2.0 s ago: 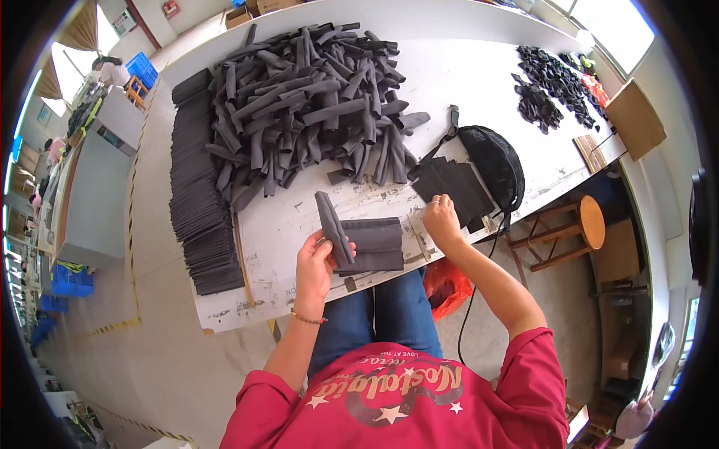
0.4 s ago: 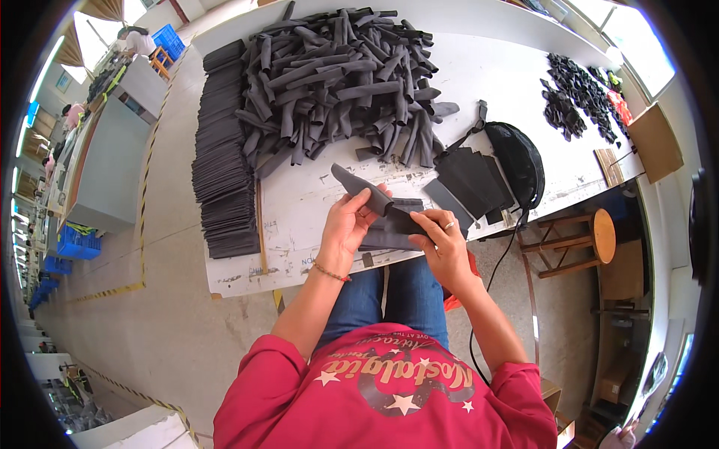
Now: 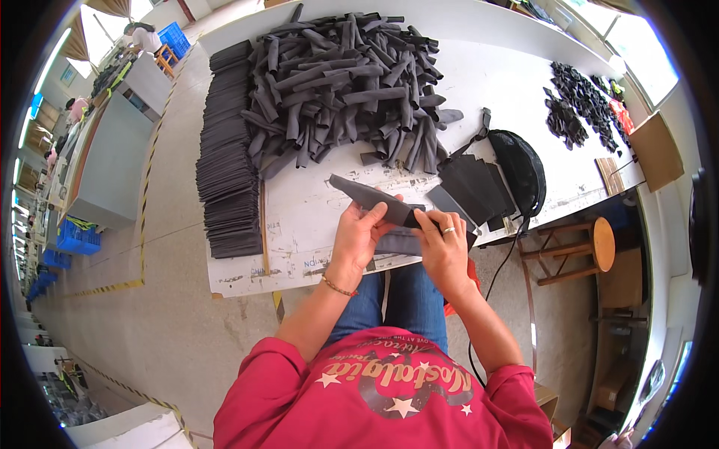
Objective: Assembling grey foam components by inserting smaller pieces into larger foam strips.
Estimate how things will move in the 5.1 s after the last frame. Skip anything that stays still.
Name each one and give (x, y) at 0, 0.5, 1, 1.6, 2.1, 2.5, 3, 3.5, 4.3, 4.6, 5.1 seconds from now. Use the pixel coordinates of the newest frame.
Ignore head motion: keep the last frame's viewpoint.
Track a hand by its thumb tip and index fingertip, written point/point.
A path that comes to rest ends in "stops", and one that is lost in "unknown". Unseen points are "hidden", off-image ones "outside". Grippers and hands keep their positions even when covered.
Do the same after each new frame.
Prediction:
grey foam sleeve: (371, 199) (369, 207) (365, 208) (358, 205) (371, 209) (377, 211) (377, 204) (384, 215) (394, 243) (406, 247) (406, 247)
flat dark insert strip: (433, 224) (412, 237) hidden hidden hidden hidden hidden hidden hidden hidden hidden
left hand: (383, 202)/(384, 191) (397, 204)/(411, 201) (388, 198)/(402, 191) (380, 194)/(394, 183) (344, 197)/(345, 190) (348, 201)/(354, 190) (335, 192)/(346, 185) (338, 196)/(348, 189) (368, 225)/(363, 223) (371, 168)/(366, 163) (426, 148)/(418, 147)
right hand: (419, 233)/(419, 211) (404, 247)/(410, 229) (410, 238)/(414, 231) (408, 232)/(412, 226) (417, 234)/(419, 228) (429, 236)/(426, 229) (415, 216)/(421, 212) (421, 206)/(419, 205) (417, 250)/(429, 242) (450, 226)/(456, 215) (457, 235)/(458, 230)

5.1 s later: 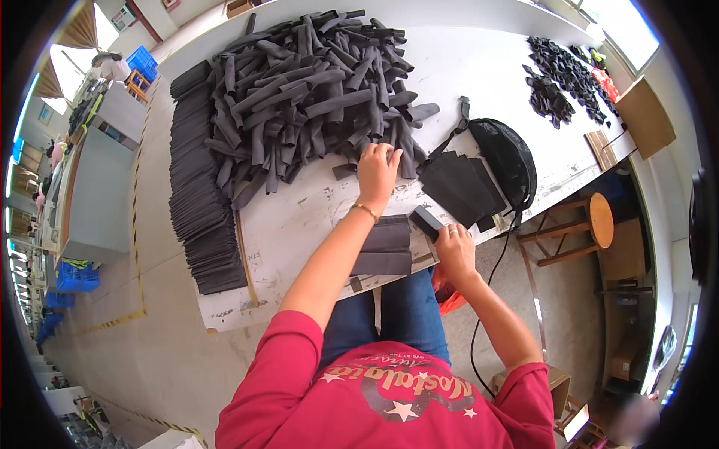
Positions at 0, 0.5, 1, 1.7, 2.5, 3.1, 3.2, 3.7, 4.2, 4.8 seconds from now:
grey foam sleeve: hidden (398, 147) (381, 178) (383, 188) (358, 206) (356, 210) (346, 211) stops
flat dark insert strip: (433, 227) (464, 225) (442, 239) (434, 239) (408, 263) hidden hidden hidden hidden hidden
left hand: (400, 153)/(392, 153) (412, 154)/(404, 158) (380, 180)/(391, 176) (387, 199)/(392, 192) (374, 206)/(393, 198) (361, 209)/(380, 202) (354, 207)/(374, 199) (329, 198)/(351, 186) (346, 211)/(367, 202) (346, 211)/(368, 203)
right hand: (444, 240)/(445, 234) (464, 229)/(465, 224) (433, 244)/(440, 219) (431, 232)/(431, 217) (409, 253)/(413, 239) (389, 248)/(395, 242) (391, 247)/(396, 239) (403, 244)/(408, 238) (387, 247)/(390, 244) (384, 245)/(387, 240)

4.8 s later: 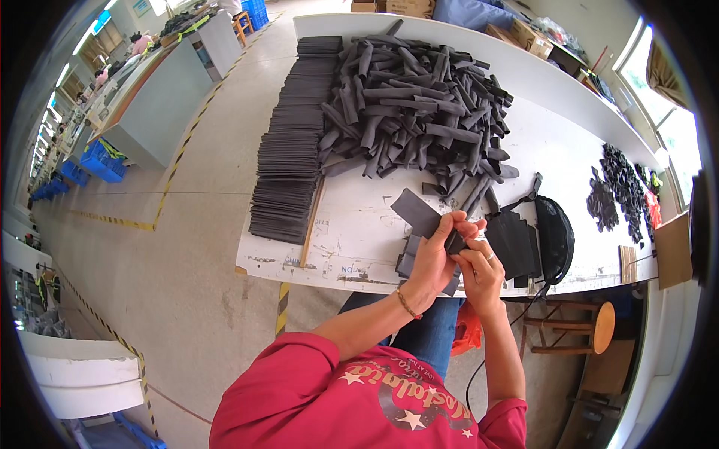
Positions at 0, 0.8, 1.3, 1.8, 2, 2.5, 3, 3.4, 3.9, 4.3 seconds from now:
grey foam sleeve: (428, 221) (435, 215) (428, 214) (440, 214) (449, 222) (448, 237) (429, 272) (442, 278) stops
flat dark insert strip: (524, 277) (524, 277) (524, 277) (524, 277) (524, 277) (524, 277) (524, 277) (512, 254) (540, 267) (598, 280)
grey foam sleeve: hidden (478, 196) (478, 196) (478, 196) (478, 196) (478, 196) (478, 196) (478, 196) (484, 205) (454, 208)
left hand: (446, 216)/(463, 218) (432, 199)/(455, 202) (415, 188)/(438, 190) (430, 194)/(449, 197) (419, 198)/(424, 203) (430, 224)/(431, 225) (406, 258)/(393, 252) (464, 196)/(462, 194) (478, 212)/(472, 208) (453, 208)/(454, 209)
right hand: (457, 257)/(464, 253) (472, 229)/(461, 235) (449, 247)/(460, 235) (458, 240)/(457, 238) (463, 255)/(469, 245) (466, 256)/(462, 254) (452, 277)/(461, 274) (472, 284)/(477, 274) (486, 292)/(488, 286) (470, 279)/(488, 274)

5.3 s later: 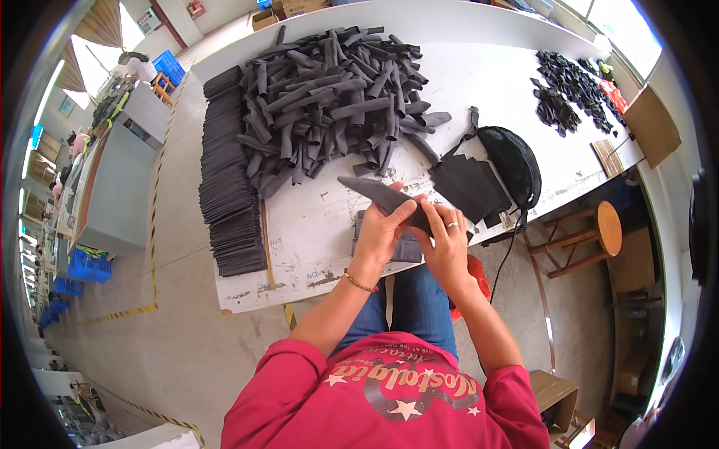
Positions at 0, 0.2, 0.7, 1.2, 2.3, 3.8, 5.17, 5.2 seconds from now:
flat dark insert strip: (434, 224) (402, 235) hidden hidden hidden hidden hidden hidden
grey foam sleeve: (382, 195) (372, 197) (373, 203) (372, 206) (353, 199) (399, 250) stops
grey foam sleeve: (422, 147) (422, 147) (422, 147) (422, 147) (422, 147) (426, 153) (388, 188) (387, 188)
flat dark insert strip: hidden hidden hidden hidden hidden (452, 207) (437, 219) (437, 219)
left hand: (407, 199)/(406, 190) (393, 190)/(405, 188) (401, 202)/(416, 198) (375, 190)/(389, 183) (349, 183)/(368, 172) (422, 150)/(417, 153) (391, 183)/(398, 181) (392, 184)/(398, 182)
right hand: (418, 229)/(425, 202) (414, 240)/(421, 218) (411, 240)/(416, 224) (411, 233)/(416, 227) (430, 209)/(428, 207) (453, 229)/(456, 219) (437, 232)/(440, 208) (438, 232)/(441, 208)

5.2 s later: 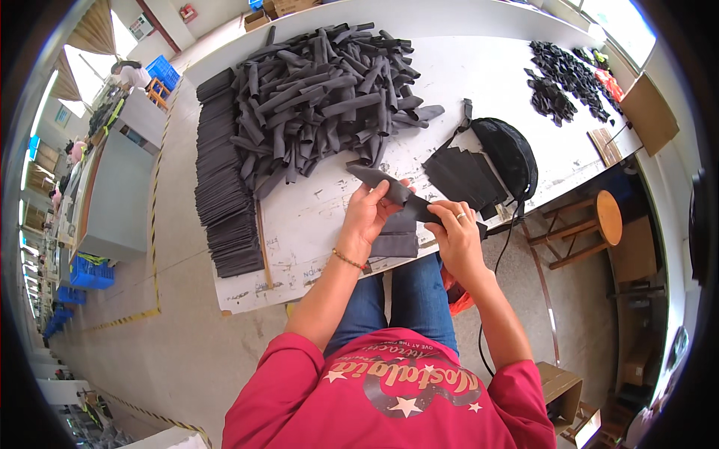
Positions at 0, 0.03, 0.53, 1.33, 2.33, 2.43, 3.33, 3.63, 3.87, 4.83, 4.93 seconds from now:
grey foam sleeve: (380, 184) (379, 184) (384, 186) (361, 200) (367, 200) (367, 201) (355, 202) (360, 210) (370, 220) (390, 243) (390, 243)
flat dark insert strip: (430, 213) (429, 213) (433, 209) (409, 226) hidden hidden hidden hidden hidden hidden hidden
left hand: (383, 180)/(390, 177) (384, 180)/(391, 177) (388, 182)/(394, 179) (394, 194)/(410, 191) (376, 187)/(394, 178) (376, 189)/(393, 179) (364, 188)/(382, 177) (362, 196)/(381, 183) (342, 201)/(352, 197) (375, 123)/(371, 129) (376, 116)/(371, 124)
right hand: (431, 227)/(433, 202) (431, 227)/(433, 202) (445, 220)/(438, 206) (406, 232)/(411, 215) (411, 224)/(415, 221) (410, 225)/(414, 221) (397, 213)/(402, 216) (401, 214)/(404, 215) (407, 222)/(411, 220) (453, 214)/(452, 193) (449, 223)/(449, 203)

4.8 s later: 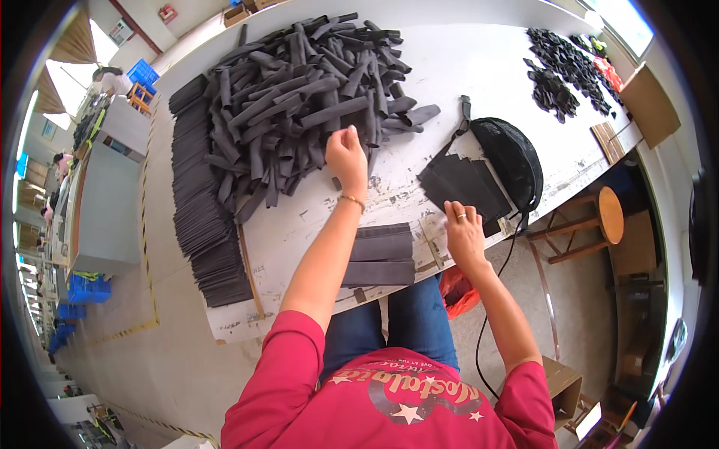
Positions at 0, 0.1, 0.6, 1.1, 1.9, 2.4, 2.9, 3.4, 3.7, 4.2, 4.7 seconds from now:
flat dark insert strip: (444, 199) (444, 211) (450, 253) (451, 223) (473, 178) hidden hidden hidden hidden hidden hidden
grey foam sleeve: (370, 118) (370, 118) (395, 115) (368, 149) (371, 197) (354, 200) (362, 205) (369, 209) (353, 213) (341, 232) (354, 238)
flat dark insert strip: hidden hidden hidden hidden (444, 205) (434, 220) (426, 238) (427, 228) (417, 241) (411, 254) hidden
left hand: (362, 128)/(357, 135) (362, 120)/(357, 128) (391, 122)/(382, 129) (364, 145)/(370, 150) (373, 198)/(373, 190) (362, 195)/(363, 191) (370, 202)/(373, 194) (378, 208)/(380, 196) (383, 217)/(382, 197) (366, 223)/(387, 219) (365, 221)/(384, 212)
right hand: (451, 225)/(449, 203) (447, 236)/(446, 213) (456, 272)/(451, 258) (460, 226)/(467, 223) (476, 184)/(473, 172) (430, 234)/(442, 217) (425, 250)/(426, 235) (430, 238)/(427, 227) (404, 252)/(414, 226) (401, 268)/(407, 252) (410, 269)/(412, 259)

